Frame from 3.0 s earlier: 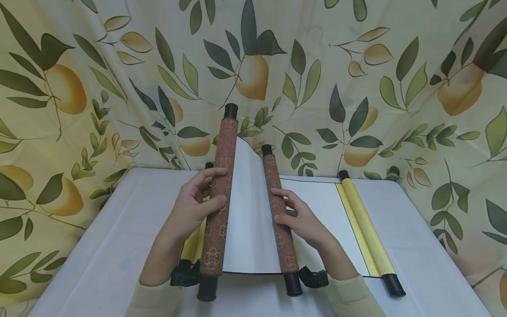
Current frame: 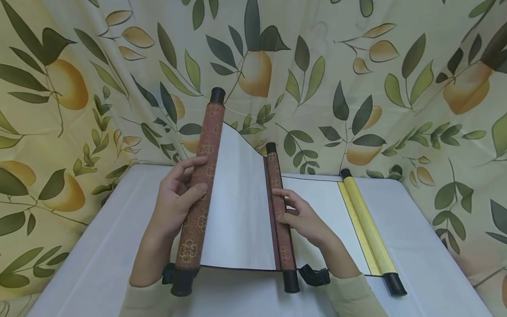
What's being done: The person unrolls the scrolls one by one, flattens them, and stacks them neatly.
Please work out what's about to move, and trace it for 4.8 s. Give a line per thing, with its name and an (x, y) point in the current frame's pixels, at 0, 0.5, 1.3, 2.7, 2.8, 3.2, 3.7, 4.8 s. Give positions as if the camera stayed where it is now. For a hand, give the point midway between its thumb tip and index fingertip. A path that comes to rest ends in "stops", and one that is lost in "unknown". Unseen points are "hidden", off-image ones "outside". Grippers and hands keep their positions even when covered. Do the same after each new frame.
red-brown patterned scroll: (240, 202) (238, 201) (238, 202) (260, 222) stops
left hand: (215, 172) (213, 171) (211, 173) (229, 203) (229, 207) (228, 209) (224, 211) (221, 209)
right hand: (283, 203) (284, 202) (286, 202) (320, 211) (321, 211) (324, 214) (325, 213) (329, 214)

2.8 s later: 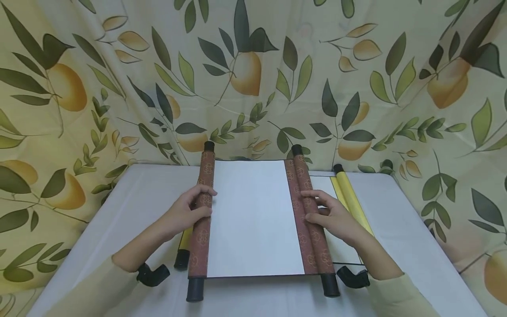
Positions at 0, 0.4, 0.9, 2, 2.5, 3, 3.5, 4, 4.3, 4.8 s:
left hand: (223, 201) (222, 204) (219, 205) (216, 204) (213, 204) (211, 204) (205, 205) stops
right hand: (311, 204) (314, 206) (315, 206) (320, 207) (321, 207) (321, 207) (323, 208) (325, 208) stops

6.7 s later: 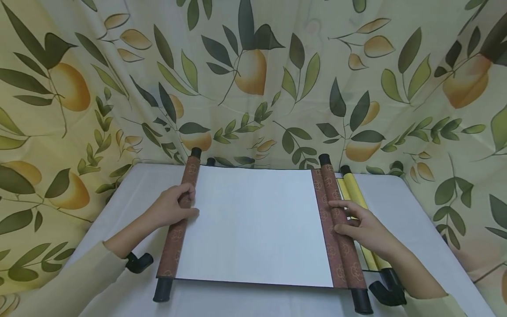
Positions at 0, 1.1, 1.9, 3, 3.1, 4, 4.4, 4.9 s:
left hand: (204, 205) (197, 206) (191, 203) (189, 205) (186, 204) (184, 202) (183, 201) (187, 193)
right hand: (340, 213) (343, 216) (345, 215) (347, 216) (347, 217) (350, 219) (352, 221) (345, 214)

